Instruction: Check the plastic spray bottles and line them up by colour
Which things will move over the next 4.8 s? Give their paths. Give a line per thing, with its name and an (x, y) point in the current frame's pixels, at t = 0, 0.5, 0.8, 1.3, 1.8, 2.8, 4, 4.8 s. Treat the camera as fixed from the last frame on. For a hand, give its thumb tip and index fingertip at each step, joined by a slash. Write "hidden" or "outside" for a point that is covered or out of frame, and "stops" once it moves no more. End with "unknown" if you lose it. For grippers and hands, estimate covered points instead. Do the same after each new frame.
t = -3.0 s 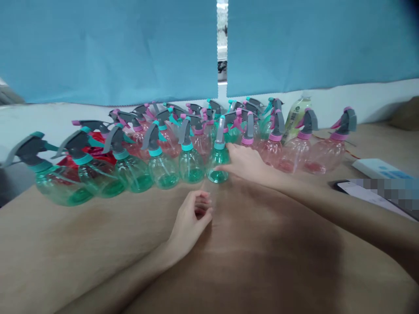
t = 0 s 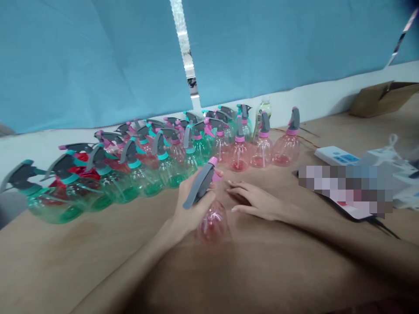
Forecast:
left hand: (211, 192)/(219, 178) (211, 192)/(216, 188) (212, 191)/(218, 185) (213, 192)/(219, 178) (215, 191)/(220, 173) (215, 192)/(220, 173) (212, 193)/(216, 188) (213, 192)/(218, 186)

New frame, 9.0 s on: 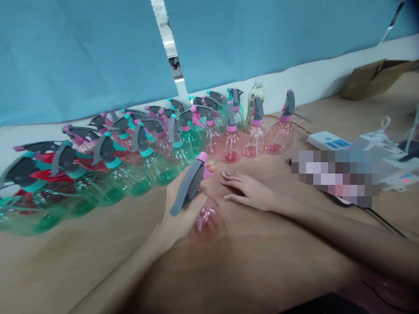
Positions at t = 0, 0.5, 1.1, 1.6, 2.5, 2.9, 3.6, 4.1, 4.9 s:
left hand: (203, 190)/(205, 181) (203, 189)/(209, 175) (202, 192)/(204, 187) stops

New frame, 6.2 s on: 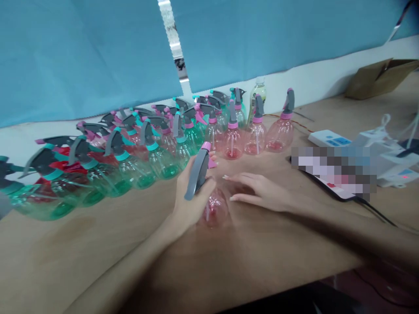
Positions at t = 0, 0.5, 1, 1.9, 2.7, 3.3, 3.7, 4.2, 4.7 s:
pale pink spray bottle with grey trigger head: (209, 189) (236, 180) (231, 165) (208, 141) stops
pink spray bottle with grey trigger head: (233, 134) (233, 134) (233, 134) (233, 134) (233, 134) (232, 133) (232, 134) (239, 141) (233, 179)
left hand: (211, 179)/(213, 165) (244, 164)/(233, 148) (222, 181)/(212, 163) (211, 186)/(211, 177) (210, 184)/(206, 172) (211, 184)/(210, 176) (218, 174)/(217, 167) (216, 173)/(217, 168) (236, 174)/(223, 145)
right hand: (234, 199)/(224, 180) (232, 216)/(229, 176) (228, 181)/(230, 164) (207, 155)/(209, 129) (236, 138)/(238, 129) (225, 134)/(234, 127) (225, 134)/(233, 131) (233, 143)/(242, 137) (226, 189)/(240, 177)

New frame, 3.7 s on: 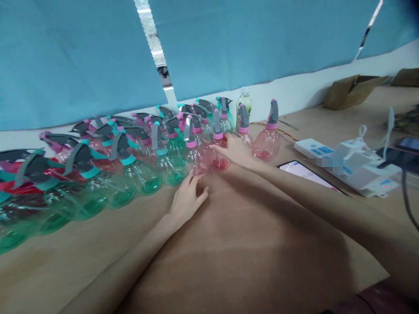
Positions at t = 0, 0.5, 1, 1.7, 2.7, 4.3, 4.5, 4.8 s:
pink spray bottle with grey trigger head: (219, 145) (226, 154) (219, 199) (188, 222) (187, 220) stops
left hand: (206, 189)/(205, 180) (203, 188)/(204, 182) (221, 195)/(206, 161) (189, 206)/(193, 193) (191, 209)/(198, 200) (193, 206)/(201, 194) stops
right hand: (211, 145)/(221, 142) (219, 156)/(229, 149) (210, 212)/(226, 196) (195, 270)/(202, 225) (222, 211)/(216, 192) (222, 212)/(213, 196) stops

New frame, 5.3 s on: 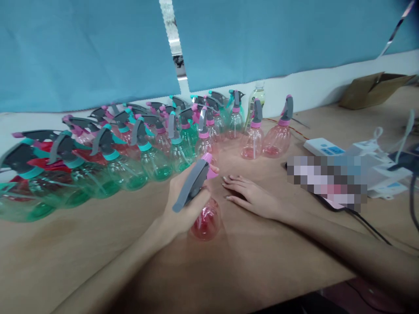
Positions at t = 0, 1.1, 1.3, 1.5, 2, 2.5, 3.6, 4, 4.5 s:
left hand: (207, 187)/(213, 181) (207, 190)/(215, 176) (209, 191)/(215, 175) (209, 190)/(216, 174) (207, 191)/(216, 173) (208, 191)/(211, 186) (206, 189)/(207, 190) (205, 188)/(209, 188) (206, 187)/(205, 188)

